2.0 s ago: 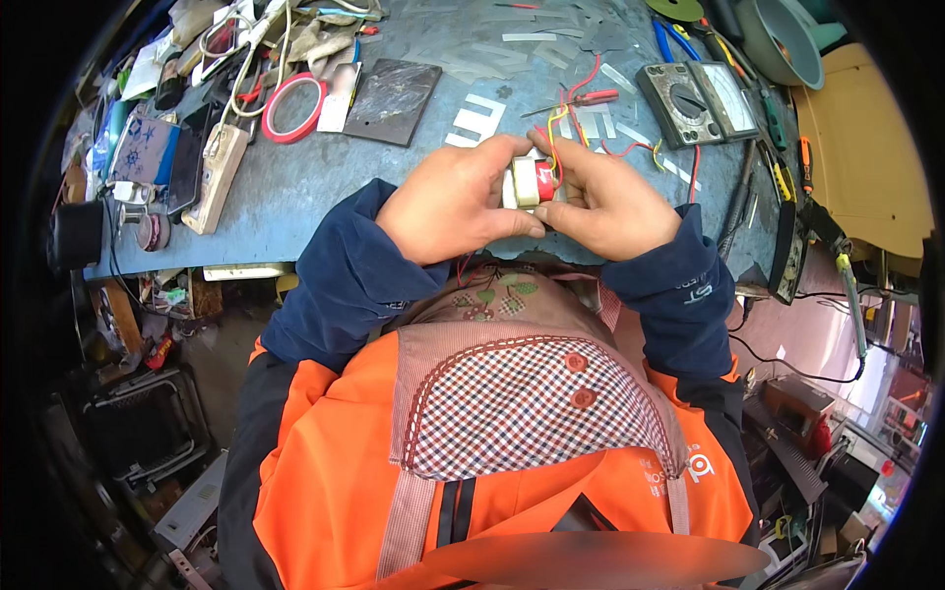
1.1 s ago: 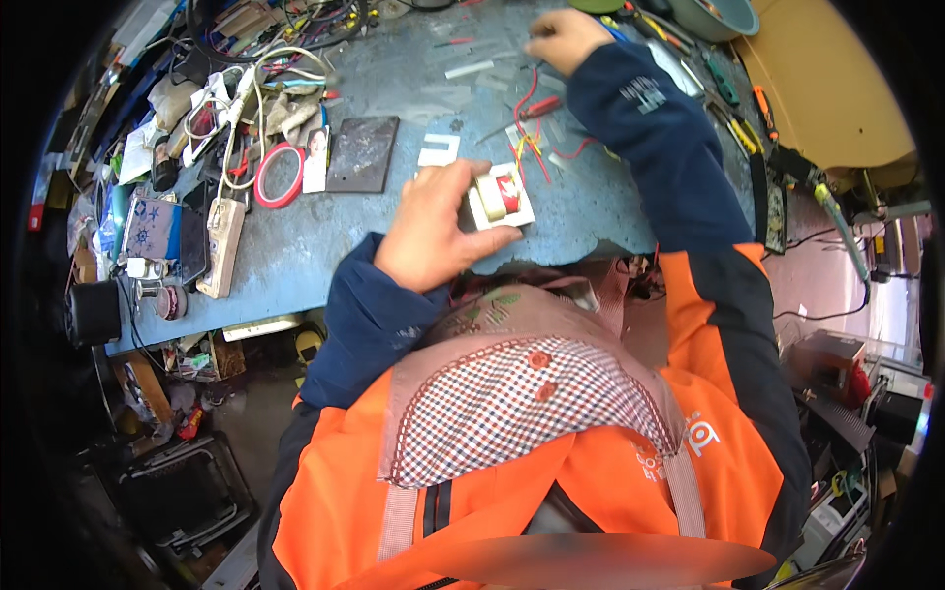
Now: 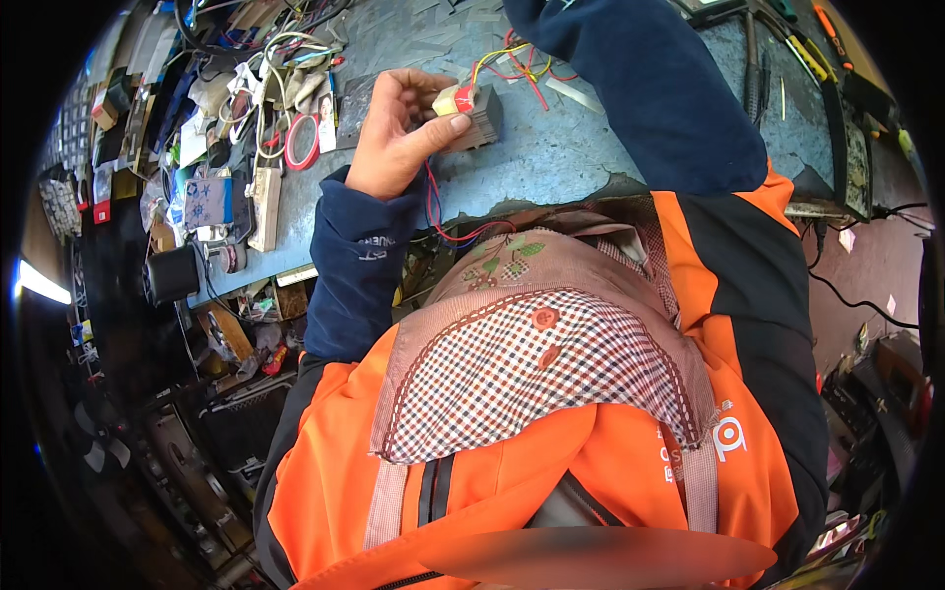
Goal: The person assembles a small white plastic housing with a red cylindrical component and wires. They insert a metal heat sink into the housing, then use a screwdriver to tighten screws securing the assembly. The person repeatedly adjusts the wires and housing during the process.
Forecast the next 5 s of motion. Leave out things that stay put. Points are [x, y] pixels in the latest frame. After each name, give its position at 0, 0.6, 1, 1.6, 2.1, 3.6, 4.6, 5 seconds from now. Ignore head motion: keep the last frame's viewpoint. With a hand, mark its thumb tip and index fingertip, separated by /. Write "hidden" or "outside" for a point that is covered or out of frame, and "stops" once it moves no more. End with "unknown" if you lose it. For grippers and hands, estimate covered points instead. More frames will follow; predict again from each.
small transformer with red coil and wires: [467, 112] [469, 122] [491, 146] [485, 146] [486, 146] [489, 151] [511, 143] [500, 152]
E-shaped metal lamination: hidden hidden [504, 9] [534, 144] [520, 138] hidden hidden hidden
left hand: [460, 109]/[440, 82] [467, 142]/[438, 111] [498, 189]/[465, 117] [498, 190]/[467, 112] [499, 192]/[469, 113] outside [462, 140]/[458, 118] [466, 154]/[482, 106]
right hand: outside outside [512, 13]/outside [530, 137]/[527, 103] [511, 138]/[508, 105] [501, 185]/[489, 125] [515, 182]/[506, 113] [526, 183]/[510, 104]

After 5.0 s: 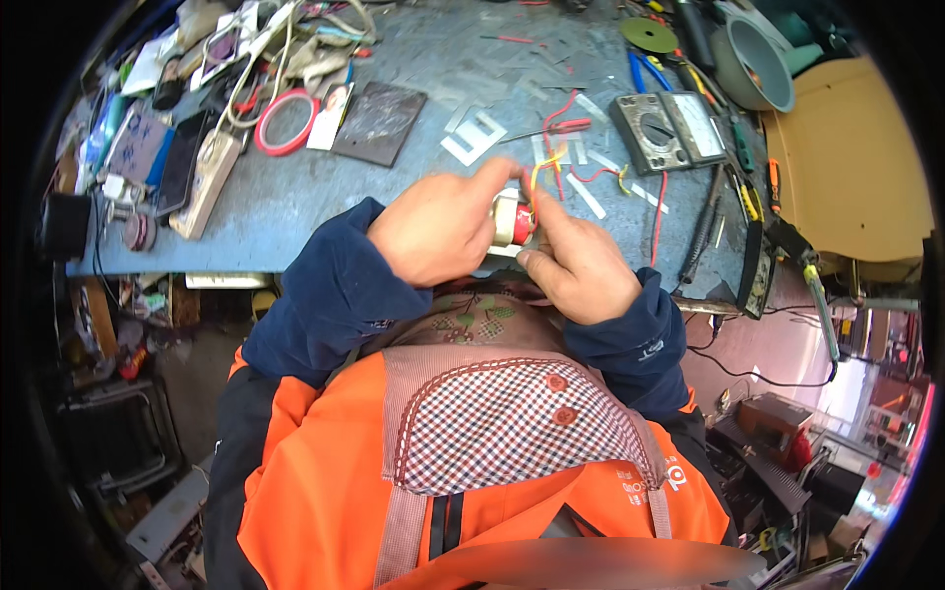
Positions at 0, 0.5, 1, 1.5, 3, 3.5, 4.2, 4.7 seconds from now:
left hand: [484, 215]/[514, 176] [507, 257]/[506, 189] [506, 259]/[509, 191] [508, 259]/[506, 188] [481, 271]/[500, 159] [484, 42]/[467, 13] [515, 60]/[516, 41] [499, 23]/[496, 22]
right hand: [526, 257]/[530, 181] [560, 46]/[574, 28] [572, 28]/[586, 24] [613, 164]/[598, 134] [499, 257]/[498, 195] [498, 252]/[499, 189] stops

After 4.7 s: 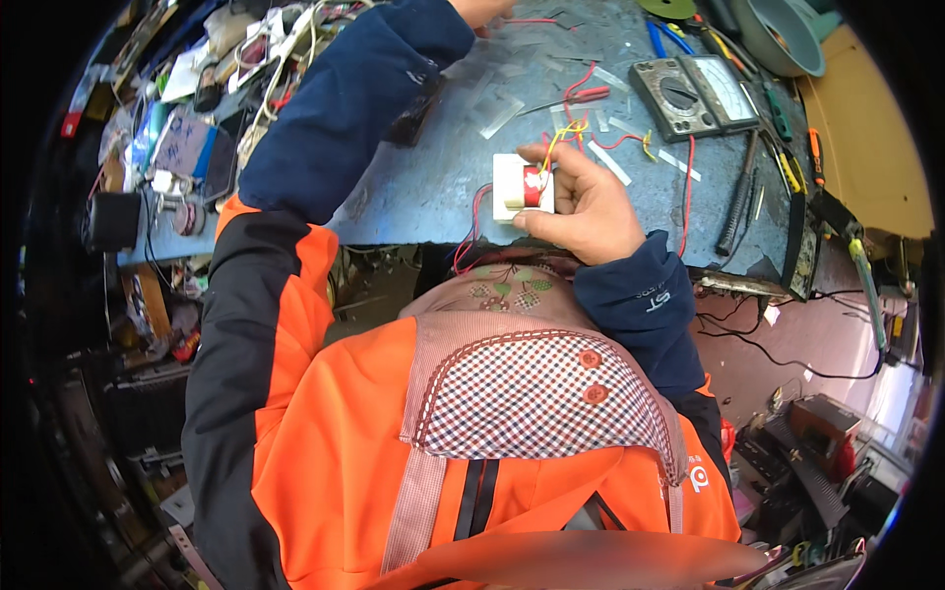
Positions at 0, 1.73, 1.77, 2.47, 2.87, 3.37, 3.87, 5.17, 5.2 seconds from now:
small transformer with red coil and wires: [523, 187] [528, 193] [529, 191] [532, 191] [529, 176] [518, 165] [516, 161] [518, 171] [518, 172]
E-shaped metal lamination: hidden hidden hidden hidden hidden [595, 17] [551, 161] hidden hidden
left hand: [505, 5]/[502, 4] [491, 178]/[497, 155] [491, 176]/[496, 154] [527, 233]/[518, 165] [528, 214]/[514, 142] [524, 206]/[508, 134] [522, 205]/[508, 134] [514, 113]/[536, 62] [525, 71]/[546, 36]
right hand: [520, 220]/[519, 159] [536, 227]/[533, 155] [534, 226]/[531, 154] [567, 203]/[551, 151] [560, 28]/[582, 14] [615, 14]/[612, 8] [562, 159]/[563, 124] [522, 200]/[512, 145] [522, 197]/[513, 143]

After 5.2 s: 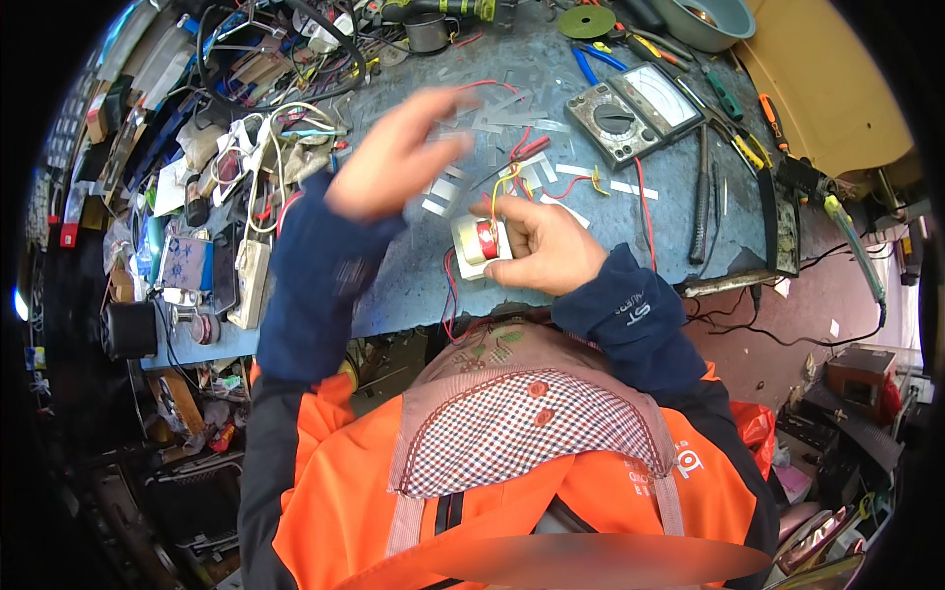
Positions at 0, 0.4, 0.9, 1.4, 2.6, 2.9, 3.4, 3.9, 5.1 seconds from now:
E-shaped metal lamination: hidden [516, 71] [426, 201] [466, 236] hidden hidden hidden hidden hidden
E-shaped metal lamination: hidden hidden hidden hidden hidden hidden hidden [533, 93] [523, 229]
left hand: [464, 146]/[475, 105] [510, 79]/[503, 60] [419, 200]/[419, 201] [464, 238]/[461, 226] [502, 276]/[482, 217] [503, 277]/[484, 217] [499, 271]/[477, 212] [489, 268]/[472, 211] [480, 273]/[467, 208]
right hand: [489, 267]/[471, 216] [488, 264]/[474, 216] [490, 268]/[476, 214] [497, 263]/[487, 208] [444, 93]/[453, 70] [448, 69]/[454, 58] [524, 67]/[506, 47] [555, 82]/[559, 72] [531, 229]/[508, 194]

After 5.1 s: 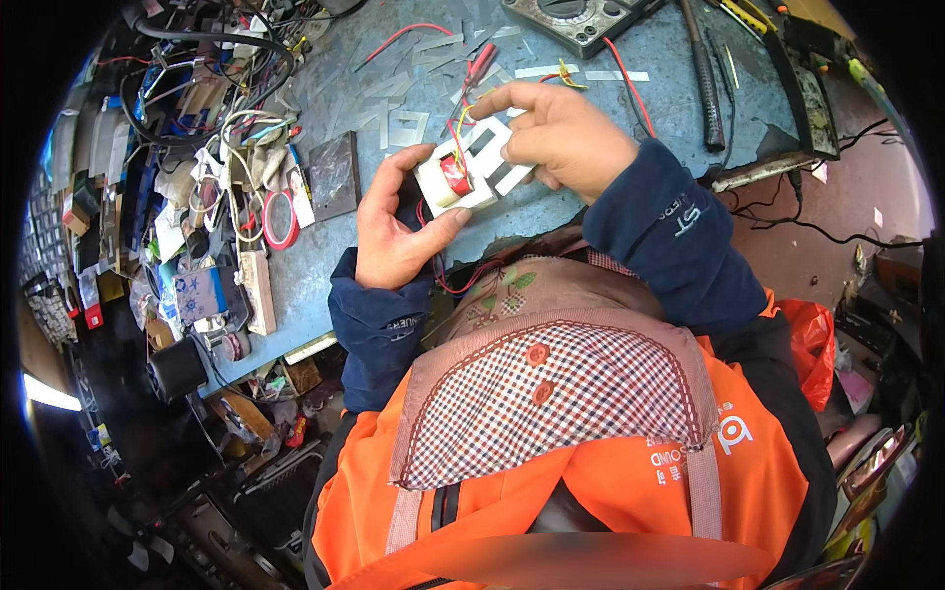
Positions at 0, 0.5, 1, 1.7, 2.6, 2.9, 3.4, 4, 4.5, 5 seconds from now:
E-shaped metal lamination: [498, 153] [482, 156] [479, 162] hidden hidden hidden hidden hidden hidden hidden
left hand: [465, 214]/[432, 149] [463, 216]/[431, 149] [469, 216]/[437, 151] [471, 231]/[414, 136] [456, 12]/outside [457, 14]/outside [440, 30]/[430, 1] [407, 57]/[417, 38] [424, 15]/outside [328, 108]/[341, 114]
right hand: [504, 151]/[471, 120] [484, 162]/[467, 127] [476, 165]/[458, 129] [464, 206]/[439, 163] [465, 203]/[439, 155] [468, 205]/[442, 159] [466, 205]/[440, 157] [466, 207]/[443, 159] [473, 207]/[442, 153] [474, 211]/[449, 152]

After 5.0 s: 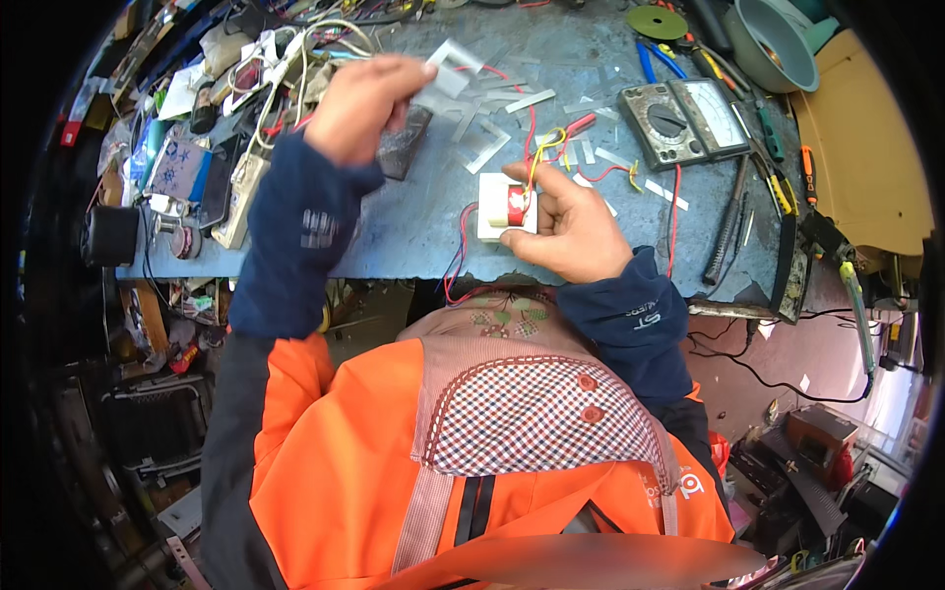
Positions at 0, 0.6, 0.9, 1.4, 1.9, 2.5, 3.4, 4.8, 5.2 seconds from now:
small transformer with red coil and wires: [508, 205] [523, 200] [527, 200] [520, 201] [526, 201] [519, 201] [507, 211] [496, 206] [491, 205]
E-shaped metal lamination: [449, 77] [483, 201] [493, 200] [493, 204] [490, 208] [483, 212] hidden hidden hidden
E-shaped metal lamination: [481, 143] [481, 143] [481, 143] [481, 143] [481, 143] [481, 143] [469, 142] [541, 210] [533, 208]
left hand: [439, 76]/[441, 88] [478, 194]/[477, 215] [489, 196]/[475, 228] [484, 204]/[473, 228] [493, 207]/[479, 238] [491, 208]/[482, 241] [511, 248]/[502, 181] [493, 242]/[492, 180] [488, 240]/[489, 174]
right hand: [509, 238]/[508, 177] [517, 235]/[523, 166] [527, 234]/[527, 170] [533, 236]/[515, 164] [538, 230]/[516, 167] [537, 232]/[505, 168] [482, 156]/[513, 129] [530, 207]/[522, 173] [515, 201]/[507, 168]

